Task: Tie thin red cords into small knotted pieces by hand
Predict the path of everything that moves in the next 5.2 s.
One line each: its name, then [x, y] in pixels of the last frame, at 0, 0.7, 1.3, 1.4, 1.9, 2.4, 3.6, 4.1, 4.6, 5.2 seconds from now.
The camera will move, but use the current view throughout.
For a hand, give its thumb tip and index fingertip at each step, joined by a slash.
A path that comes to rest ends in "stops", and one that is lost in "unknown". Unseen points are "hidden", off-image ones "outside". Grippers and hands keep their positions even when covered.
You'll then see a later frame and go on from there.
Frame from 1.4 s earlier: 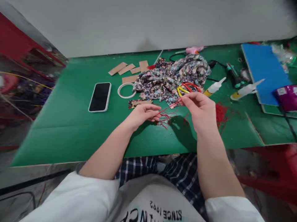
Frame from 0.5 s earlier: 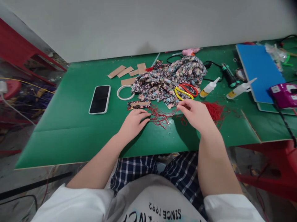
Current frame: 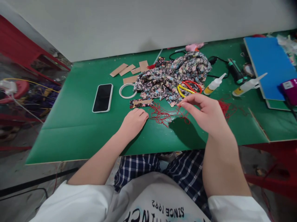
left hand: [148, 117]/[147, 119] [146, 120]/[147, 119] [150, 116]/[148, 116] [152, 114]/[150, 114] [158, 109]/[159, 108] [159, 105]/[157, 105] [166, 110]/[163, 102] [168, 107]/[168, 110] [167, 108]/[167, 111] [168, 111]/[168, 115]
right hand: [182, 104]/[181, 105] [169, 111]/[169, 114] [161, 115]/[160, 118] [157, 118]/[158, 121] [159, 114]/[158, 117] [168, 107]/[167, 108] [165, 109]/[165, 111] [168, 105]/[167, 107] [167, 107]/[165, 104] [168, 111]/[168, 109]

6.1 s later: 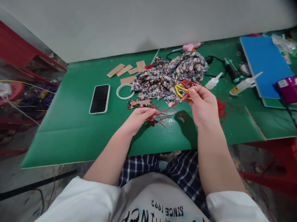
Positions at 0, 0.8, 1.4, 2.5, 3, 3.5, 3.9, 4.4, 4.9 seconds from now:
tangled thin red cord: [163, 116] [163, 116] [162, 115] [159, 117] [157, 120] [154, 122] [158, 117] stops
left hand: [157, 110]/[159, 113] [153, 110]/[156, 106] [160, 107]/[161, 103] [156, 105]/[151, 94] [156, 107]/[153, 98] [157, 110]/[155, 102] [155, 104]/[155, 96] [157, 108]/[150, 88] [156, 106]/[144, 88]
right hand: [189, 88]/[190, 92] [181, 92]/[182, 95] [174, 98]/[175, 100] [162, 108]/[162, 109] [159, 112]/[157, 113] [156, 113]/[155, 114] [161, 107]/[162, 109] [158, 108]/[160, 110] [158, 108]/[160, 109]

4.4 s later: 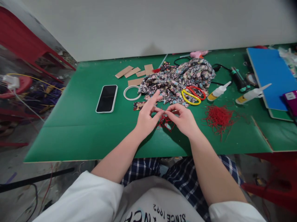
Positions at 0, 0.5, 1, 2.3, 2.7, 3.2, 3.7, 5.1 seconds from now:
tangled thin red cord: [165, 121] [165, 121] [165, 122] [164, 123] [165, 123] [165, 123] [165, 123] [171, 122]
left hand: [164, 111]/[160, 92] [165, 110]/[154, 92] [166, 111]/[156, 91] [166, 112]/[165, 104] [167, 114]/[163, 104] [167, 114]/[164, 104] [167, 114]/[164, 103] [174, 122]/[173, 120]
right hand: [165, 112]/[167, 114] [166, 112]/[167, 113] [165, 112]/[166, 114] [165, 114]/[166, 115] [166, 113]/[167, 114] [167, 112]/[168, 113] [168, 113]/[169, 114] [177, 107]/[178, 106]

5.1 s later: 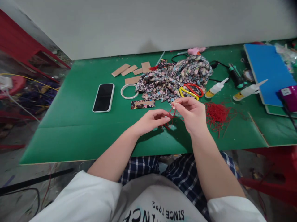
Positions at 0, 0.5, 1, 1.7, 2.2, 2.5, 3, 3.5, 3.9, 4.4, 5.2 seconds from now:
tangled thin red cord: [169, 120] [171, 118] [169, 119] [171, 119] [169, 118] [168, 118] [165, 120] [164, 122] [163, 122] [163, 119] [163, 122]
left hand: [172, 119]/[171, 118] [170, 116]/[167, 118] [163, 115]/[163, 112] [171, 115]/[170, 116] [165, 114]/[161, 116] [159, 111]/[155, 115] [165, 109]/[168, 109] [168, 114]/[168, 109] [169, 114]/[167, 112] [164, 110]/[164, 108] [168, 113]/[168, 114]
right hand: [174, 104]/[176, 103] [183, 99]/[185, 99] [187, 97]/[189, 97] [172, 105]/[174, 104] [194, 96]/[195, 96] [204, 93]/[206, 94] [174, 106]/[176, 106] [170, 109]/[169, 108] [168, 110]/[167, 109] [169, 107]/[169, 104] [166, 111]/[167, 108]

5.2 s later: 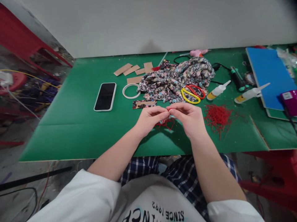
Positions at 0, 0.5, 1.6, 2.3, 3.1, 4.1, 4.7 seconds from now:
right hand: [169, 111]/[169, 109] [169, 111]/[170, 111] [170, 109]/[169, 110] [169, 116]/[168, 109] [172, 114]/[171, 115] [172, 111]/[172, 115] [174, 108]/[171, 110]

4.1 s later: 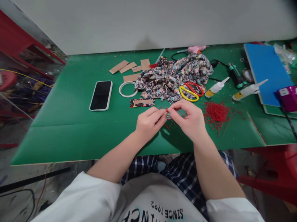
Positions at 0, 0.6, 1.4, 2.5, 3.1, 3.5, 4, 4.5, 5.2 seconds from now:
right hand: [170, 110]/[170, 114] [172, 106]/[169, 108] [165, 113]/[165, 110] [166, 112]/[167, 111] [166, 112]/[169, 112] [167, 111]/[166, 108] [165, 112]/[165, 109] [166, 110]/[166, 110] [165, 112]/[164, 108]

